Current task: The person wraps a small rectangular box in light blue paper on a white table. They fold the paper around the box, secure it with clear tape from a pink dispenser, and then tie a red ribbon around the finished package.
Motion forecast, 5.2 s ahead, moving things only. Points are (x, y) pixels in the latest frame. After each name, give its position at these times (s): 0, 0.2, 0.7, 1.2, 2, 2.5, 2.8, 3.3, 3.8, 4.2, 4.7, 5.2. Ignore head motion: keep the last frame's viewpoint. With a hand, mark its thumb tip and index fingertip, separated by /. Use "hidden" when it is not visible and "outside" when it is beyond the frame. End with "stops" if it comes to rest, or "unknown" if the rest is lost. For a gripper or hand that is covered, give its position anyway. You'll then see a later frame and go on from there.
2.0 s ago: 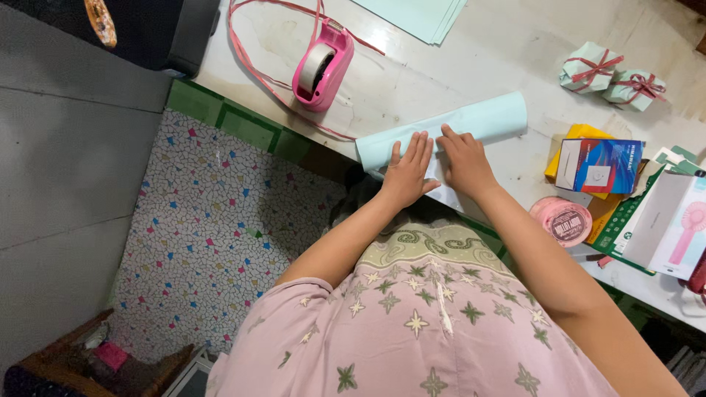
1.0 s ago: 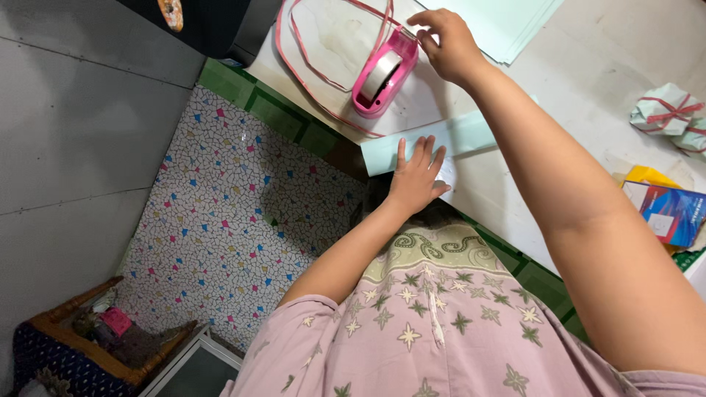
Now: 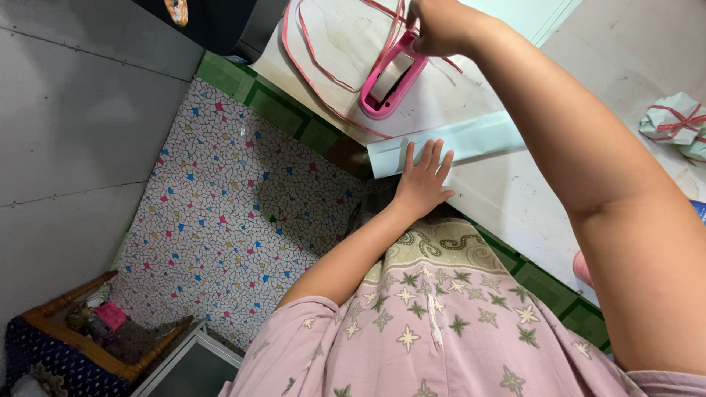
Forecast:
box wrapped in light blue paper: (455, 140) (456, 143) (455, 142) (455, 142) (456, 142) (458, 142) (458, 143) (459, 144) (459, 143) (459, 141) (457, 142) (472, 153)
piece of clear tape: hidden hidden hidden hidden hidden hidden hidden hidden hidden (431, 46) (454, 45) (507, 125)
left hand: (451, 193)/(449, 150) (449, 191)/(450, 152) (444, 179)/(450, 151) (444, 179)/(450, 151) (445, 178)/(451, 152) (445, 179)/(451, 151) (445, 179)/(451, 152) (441, 174)/(450, 153) (442, 175)/(450, 152) (441, 175)/(449, 150) (434, 170)/(451, 150) (441, 173)/(459, 162)
right hand: (416, 49)/(412, 32) (418, 45)/(421, 36) (422, 39)/(426, 34) (430, 25)/(431, 28) (427, 28)/(428, 28) (430, 25)/(430, 33) (427, 28)/(429, 33) (431, 29)/(423, 34) (428, 28)/(423, 34) (434, 38)/(433, 44) (459, 29)/(453, 33) (510, 133)/(508, 124)

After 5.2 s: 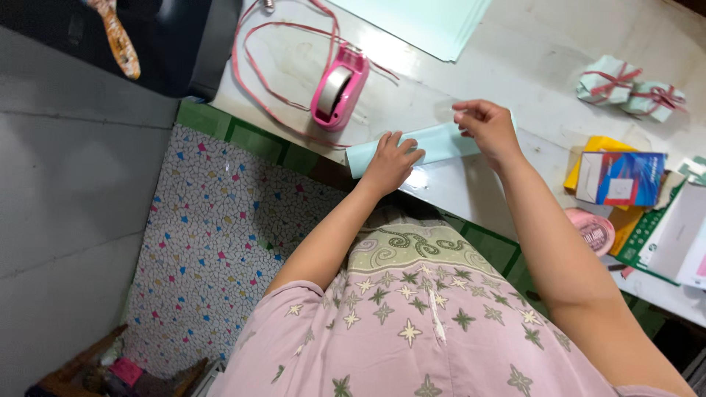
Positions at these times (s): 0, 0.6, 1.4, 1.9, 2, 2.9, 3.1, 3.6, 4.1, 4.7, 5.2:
box wrapped in light blue paper: (430, 143) (471, 179) (475, 181) (473, 180) (473, 180) (468, 179) (467, 177) (463, 177) (475, 172) (486, 176) (492, 192)
piece of clear tape: (453, 110) (482, 177) (474, 173) hidden hidden hidden hidden hidden hidden hidden hidden
left hand: (407, 167)/(420, 154) (439, 185)/(458, 179) (442, 187)/(460, 176) (442, 186)/(460, 175) (440, 185)/(457, 176) (450, 201)/(465, 169) (453, 202)/(464, 168) (449, 202)/(455, 163) (435, 190)/(434, 165) (477, 169)/(469, 155) (486, 187)/(483, 174)
right hand: (457, 117)/(454, 109) (484, 178)/(497, 137) (477, 173)/(474, 132) (475, 176)/(470, 123) (474, 176)/(473, 121) (489, 186)/(496, 160) (456, 203)/(471, 171) (450, 202)/(468, 169) (462, 195)/(484, 164) (467, 211)/(516, 178) (501, 196)/(520, 169)

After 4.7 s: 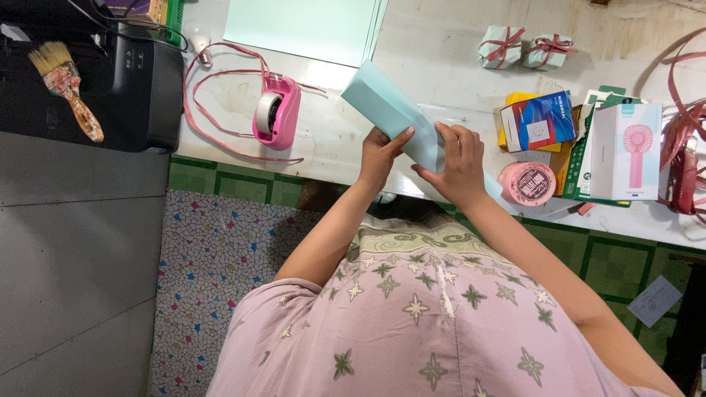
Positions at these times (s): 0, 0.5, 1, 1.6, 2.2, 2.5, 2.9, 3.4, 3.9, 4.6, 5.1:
box wrapped in light blue paper: (419, 135) (427, 146) (433, 148) (434, 158) (441, 156) (437, 155) (439, 157) (440, 160) (443, 171) (439, 141) (434, 145)
left hand: (410, 131)/(405, 125) (420, 143)/(419, 135) (420, 138)/(425, 142) (413, 125)/(416, 134) (415, 143)/(412, 131) (413, 140)/(408, 124) (411, 134)/(408, 129) (410, 130)/(410, 123) (421, 133)/(421, 135) (426, 138)/(428, 125) (421, 116)/(422, 104)
right hand: (415, 171)/(439, 125) (432, 145)/(441, 118) (439, 143)/(438, 127) (435, 149)/(436, 145) (449, 138)/(449, 136) (446, 139)/(449, 138) (437, 148)/(440, 125) (429, 163)/(433, 115) (429, 150)/(426, 132) (448, 128)/(443, 121) (448, 129)/(443, 111)

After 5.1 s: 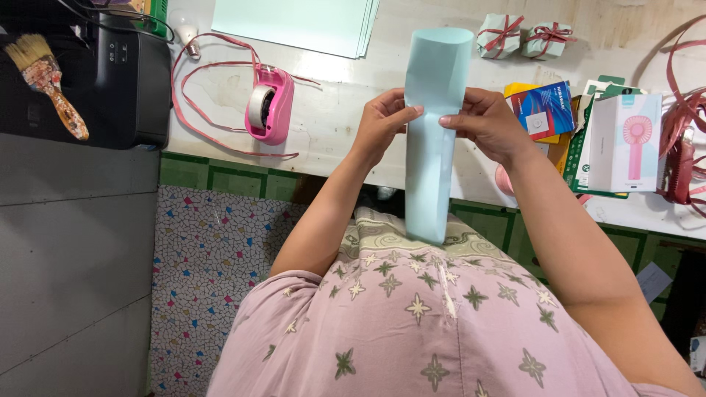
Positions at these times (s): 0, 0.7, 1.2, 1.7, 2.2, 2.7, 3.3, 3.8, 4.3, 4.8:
box wrapped in light blue paper: (432, 138) (433, 165) (432, 171) (430, 164) (434, 156) (434, 158) (430, 152) (439, 149) (451, 136) (448, 136)
left hand: (419, 108)/(420, 95) (417, 115)/(425, 108) (414, 127)/(426, 114) (424, 123)/(408, 107) (427, 127)/(428, 103) (424, 151)/(430, 103) (420, 150)/(423, 102) (406, 142)/(407, 118) (411, 148)/(421, 125) (413, 151)/(419, 122)
right hand: (447, 121)/(442, 102) (450, 111)/(440, 103) (458, 105)/(445, 106) (446, 111)/(445, 95) (439, 128)/(438, 124) (440, 142)/(438, 125) (438, 136)/(452, 132) (433, 137)/(441, 131) (431, 128)/(430, 114) (420, 151)/(433, 118)

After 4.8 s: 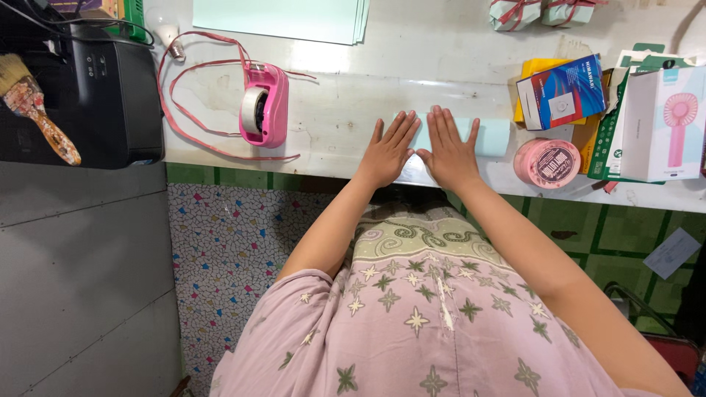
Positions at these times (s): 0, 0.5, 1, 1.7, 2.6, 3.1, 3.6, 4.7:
box wrapped in light blue paper: (449, 135) (447, 132) (428, 131) (421, 132) (348, 120) (355, 116) stops
left hand: (412, 151)/(417, 120) (412, 150)/(416, 120) (397, 159)/(392, 129) (395, 160)/(393, 146) (350, 153)/(331, 136) (358, 149)/(331, 128) (361, 149)/(337, 129) (363, 148)/(338, 129)
right hand: (419, 151)/(432, 115) (424, 154)/(436, 117) (408, 156)/(409, 121) (430, 137)/(427, 107) (327, 81)/(318, 59) (289, 67)/(277, 68) (295, 75)/(290, 66) (298, 63)/(299, 54)

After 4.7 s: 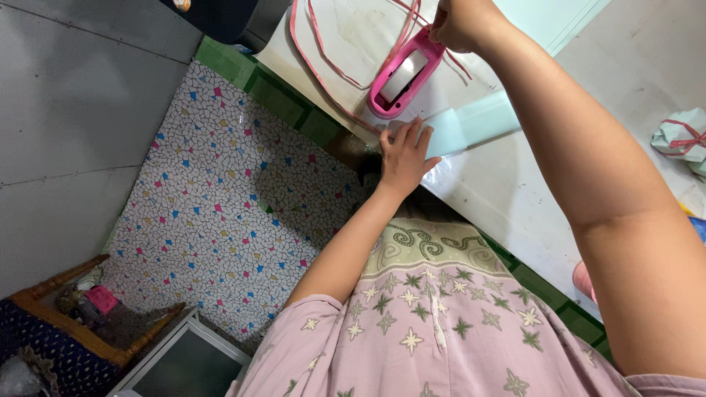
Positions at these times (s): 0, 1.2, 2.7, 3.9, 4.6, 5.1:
box wrapped in light blue paper: (457, 129) (458, 127) (460, 122) (526, 166) stops
piece of clear tape: hidden hidden (453, 53) (507, 181) (502, 177) (502, 174)
left hand: (436, 160)/(428, 128) (438, 160)/(429, 128) (435, 159)/(428, 125) (485, 201)/(492, 175) (483, 204)/(504, 173) (482, 202)/(502, 173)
right hand: (433, 36)/(440, 27) (442, 25)/(447, 26) (457, 50)/(469, 37) (513, 184)/(543, 165) (506, 177)/(536, 160) (506, 175)/(538, 159)

